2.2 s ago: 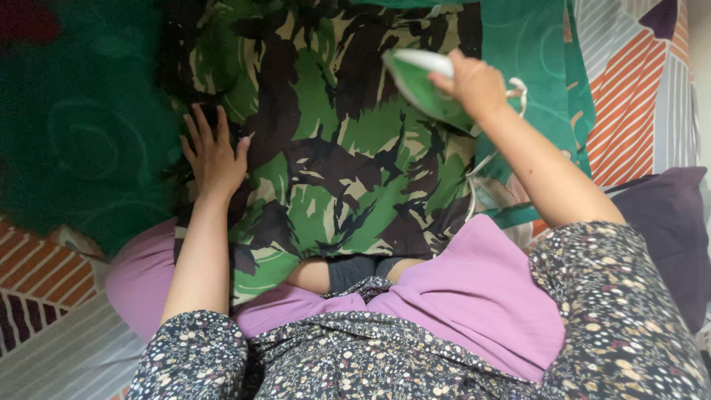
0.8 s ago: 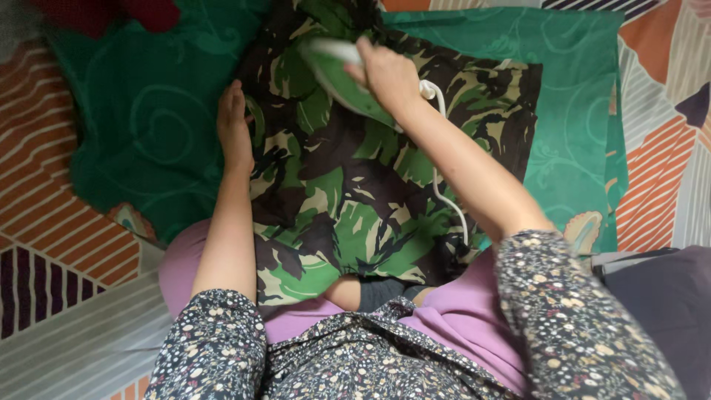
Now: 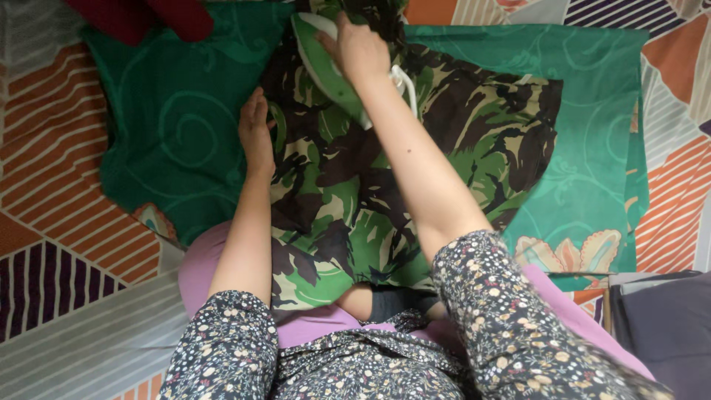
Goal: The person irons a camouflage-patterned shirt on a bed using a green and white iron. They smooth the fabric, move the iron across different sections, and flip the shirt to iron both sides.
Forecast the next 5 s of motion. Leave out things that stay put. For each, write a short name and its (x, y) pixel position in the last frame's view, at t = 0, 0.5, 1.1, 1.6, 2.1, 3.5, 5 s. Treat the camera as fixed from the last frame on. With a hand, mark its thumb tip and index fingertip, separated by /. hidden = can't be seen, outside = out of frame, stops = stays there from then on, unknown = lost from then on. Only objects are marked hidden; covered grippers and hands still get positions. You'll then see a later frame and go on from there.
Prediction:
green and white iron: (331, 62) (303, 107) (322, 148) (475, 132) (500, 157) (543, 193) (580, 172)
left hand: (259, 101)/(257, 87) (236, 103)/(228, 83) (245, 119)/(245, 102) (361, 192)/(364, 163) (418, 250)/(428, 213) (435, 279)/(446, 243) (443, 294)/(460, 270)
right hand: (317, 37)/(342, 22) (287, 89)/(310, 77) (303, 140)/(319, 125) (466, 120)/(491, 117) (484, 144)/(504, 136) (524, 186)/(546, 179) (574, 153)/(600, 153)

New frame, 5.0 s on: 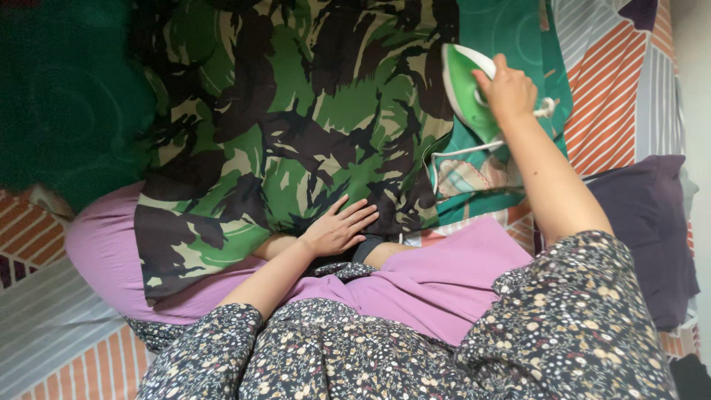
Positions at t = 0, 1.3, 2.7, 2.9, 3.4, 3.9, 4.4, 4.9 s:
green and white iron: (475, 91) (542, 71) (544, 94) stops
camouflage shirt: (291, 128) (291, 128) (301, 129) (306, 166) (296, 167) (301, 162) (303, 153) (290, 154)
left hand: (365, 239)/(377, 213) (360, 228)/(373, 197) (235, 236)/(226, 220) (262, 278)/(233, 262) (147, 125)/(123, 98) (201, 91)/(208, 67) (246, 62)/(242, 39) (324, 113)/(310, 75)
right hand: (473, 73)/(498, 69) (507, 106)/(555, 101) (406, 220)/(398, 212) (403, 248)/(398, 241) (447, 79)/(450, 76) (446, 57)/(449, 56) (441, 57)/(449, 54) (363, 99)/(370, 62)

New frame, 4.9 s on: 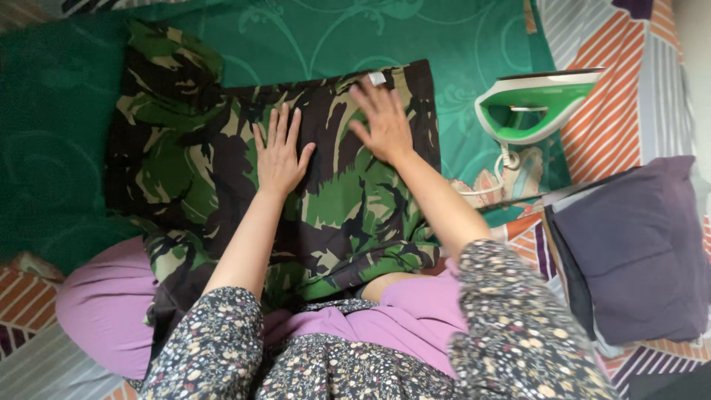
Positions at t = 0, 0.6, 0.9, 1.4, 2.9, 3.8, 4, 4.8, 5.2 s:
green and white iron: (531, 106) (531, 106) (526, 94) (374, 163) (304, 136) (193, 148) (171, 147) (293, 127) (434, 111)
camouflage shirt: (283, 183) (283, 183) (283, 183) (283, 183) (286, 195) (274, 191) (270, 199) (287, 193) (289, 192)
left hand: (313, 145)/(295, 111) (312, 181)/(290, 149) (312, 190)/(289, 157) (310, 197)/(286, 165) (178, 171)/(171, 160) (141, 168)/(130, 172) (141, 170)/(134, 176) (145, 176)/(141, 182) (173, 171)/(161, 159)
right hand: (350, 127)/(353, 91) (474, 131)/(507, 151) (524, 98)/(551, 108) (375, 154)/(395, 132) (299, 132)/(324, 112) (198, 143)/(225, 121) (171, 137)/(195, 112) (296, 118)/(311, 96) (433, 91)/(462, 91)

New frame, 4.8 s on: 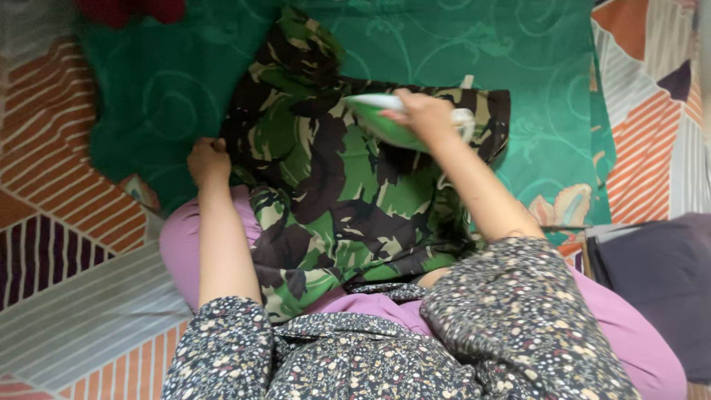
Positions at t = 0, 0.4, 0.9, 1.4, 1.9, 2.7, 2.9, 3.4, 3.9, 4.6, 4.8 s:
green and white iron: (396, 120) (518, 134) (448, 118) (406, 116) (458, 122) (434, 112) (405, 107) (485, 155) (437, 160) (530, 131) (521, 143)
camouflage shirt: (350, 183) (378, 172) stops
left hand: (221, 140)/(215, 145) (259, 139)/(253, 126) (310, 172)/(282, 125) (309, 173)/(282, 126) (305, 170)/(284, 128) (302, 168)/(280, 124) (302, 170)/(280, 126) (303, 168)/(283, 128) (308, 168)/(292, 125) stops
right hand: (383, 114)/(401, 97) (511, 117)/(538, 122) (421, 109)/(448, 102) (376, 106)/(405, 98) (436, 116)/(456, 101) (399, 103)/(425, 91) (370, 99)/(398, 89) (468, 156)/(481, 144) (408, 165)/(427, 151) (526, 107)/(544, 116) (515, 123)/(534, 131)

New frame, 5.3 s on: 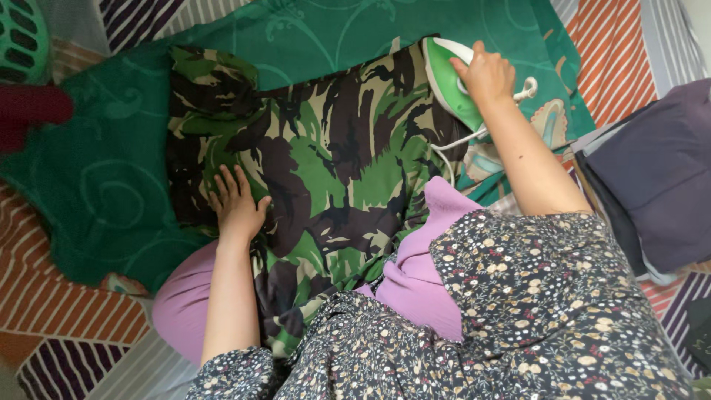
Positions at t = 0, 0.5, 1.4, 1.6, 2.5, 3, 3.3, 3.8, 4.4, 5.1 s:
green and white iron: (458, 80) (526, 109) (540, 64) (533, 58) stops
camouflage shirt: (309, 176) (309, 176) (309, 176) (309, 176) (302, 176) (287, 181) (287, 177) (266, 55) (277, 163) (274, 158)
left hand: (267, 199)/(233, 167) (267, 200)/(234, 168) (271, 203)/(240, 172) (294, 222)/(269, 191) (329, 280)/(331, 273) (161, 262)/(163, 240) (128, 190)/(119, 170) (93, 135)/(79, 123) (134, 252)/(144, 227) (354, 224)/(360, 199)
right hand: (450, 62)/(477, 57) (526, 83)/(554, 84) (524, 88)/(564, 78) (471, 100)/(479, 84) (335, 113)/(326, 87) (396, 89)/(383, 82) (433, 47)/(419, 46) (469, 48)/(477, 45) (384, 212)/(377, 205) (409, 150)/(398, 142)

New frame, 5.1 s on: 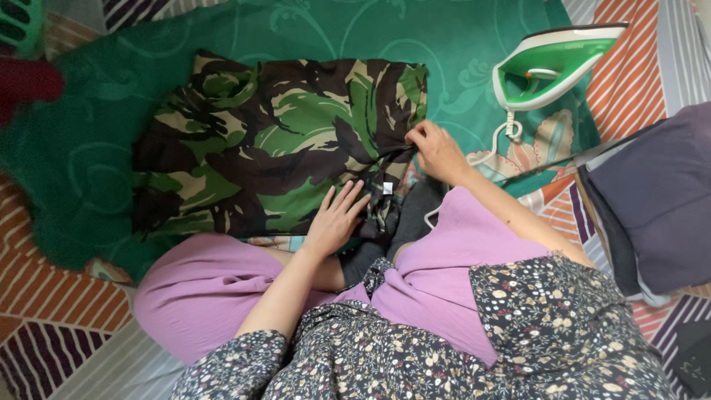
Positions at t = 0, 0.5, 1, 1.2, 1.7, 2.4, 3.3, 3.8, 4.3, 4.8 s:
green and white iron: (551, 67) (551, 67) (551, 67) (551, 67) (551, 67) (551, 67) (441, 61) (414, 91) (360, 86) (322, 81)
camouflage shirt: (283, 147) (293, 136) (286, 141) (288, 134) (287, 143) stops
left hand: (359, 220)/(367, 194) (387, 183)/(393, 169) (392, 155)/(409, 129) (395, 156)/(412, 132) (420, 171)/(426, 162) (373, 193)/(370, 160) (370, 220)/(352, 173) (369, 221)/(353, 175) stops
right hand: (421, 148)/(410, 139) (414, 104)/(431, 91) (418, 84)/(418, 72) (431, 74)/(428, 59) (399, 95)/(401, 65) (507, 89)/(566, 92) (440, 55)/(464, 40) (395, 80)/(419, 69) (346, 83)/(367, 66) (304, 77)/(324, 59)

